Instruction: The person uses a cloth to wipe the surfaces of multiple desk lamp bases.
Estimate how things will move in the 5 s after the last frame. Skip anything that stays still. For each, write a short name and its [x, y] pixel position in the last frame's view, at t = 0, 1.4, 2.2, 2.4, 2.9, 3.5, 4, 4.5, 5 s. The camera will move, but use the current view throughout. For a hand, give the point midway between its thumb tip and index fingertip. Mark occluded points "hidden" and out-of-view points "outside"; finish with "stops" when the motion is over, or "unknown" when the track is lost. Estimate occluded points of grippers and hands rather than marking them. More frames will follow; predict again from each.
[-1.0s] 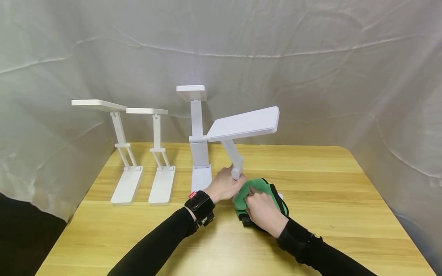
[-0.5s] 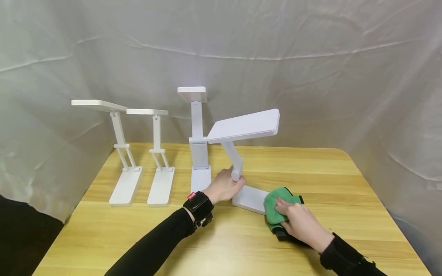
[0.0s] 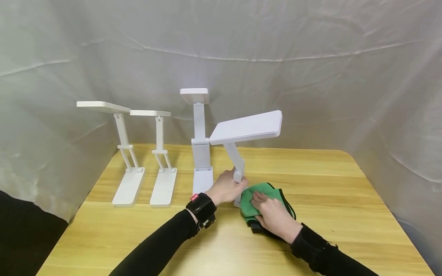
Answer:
white folding desk lamp: [236, 160] [236, 159] [235, 158] [235, 158] [234, 157] [242, 161] [245, 163] [245, 163] [247, 149]
green and black cloth: [265, 202] [287, 219] [279, 210] [283, 213] [284, 217] [274, 225] [291, 213] stops
left hand: [245, 180] [246, 174] [244, 171] [245, 172] [244, 177] [250, 170] [243, 188] [258, 223] [255, 201]
right hand: [256, 209] [286, 208] [279, 202] [282, 203] [278, 206] [275, 225] [286, 205] [291, 197] [290, 199]

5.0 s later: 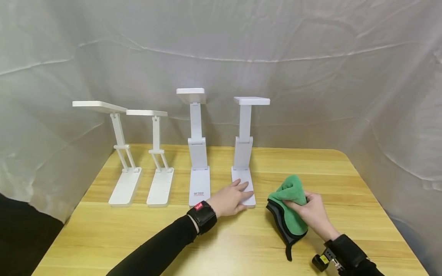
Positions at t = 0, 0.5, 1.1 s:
left hand: [252, 200] [249, 192] unknown

